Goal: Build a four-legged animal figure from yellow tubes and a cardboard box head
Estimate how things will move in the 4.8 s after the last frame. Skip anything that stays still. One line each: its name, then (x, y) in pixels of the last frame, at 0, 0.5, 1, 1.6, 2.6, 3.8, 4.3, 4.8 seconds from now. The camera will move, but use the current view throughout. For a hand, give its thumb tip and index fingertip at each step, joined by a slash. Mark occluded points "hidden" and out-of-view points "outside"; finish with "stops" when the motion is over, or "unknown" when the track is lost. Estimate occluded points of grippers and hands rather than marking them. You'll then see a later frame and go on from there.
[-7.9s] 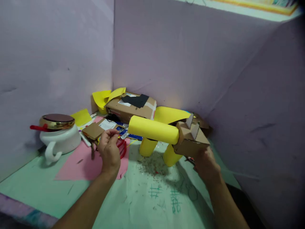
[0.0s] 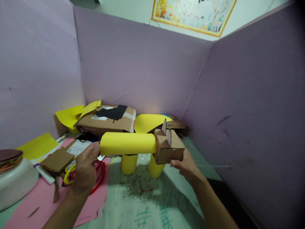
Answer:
cardboard box head with ears: (169, 146) (170, 146) (170, 144) (171, 144) (176, 142) (172, 145) stops
left hand: (103, 143)/(105, 148) (114, 148)/(114, 144) (114, 145)/(112, 143) (110, 144)/(110, 142) (113, 144)/(111, 143) unknown
right hand: (172, 161)/(170, 131) (167, 163)/(164, 146) (168, 159)/(165, 146) (168, 158)/(167, 137) stops

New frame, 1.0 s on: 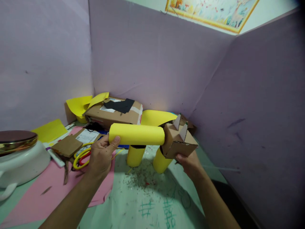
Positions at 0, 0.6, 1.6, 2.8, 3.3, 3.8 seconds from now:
cardboard box head with ears: (179, 141) (180, 140) (185, 140) (181, 142) stops
right hand: (176, 155)/(173, 143) (177, 155)/(176, 134) stops

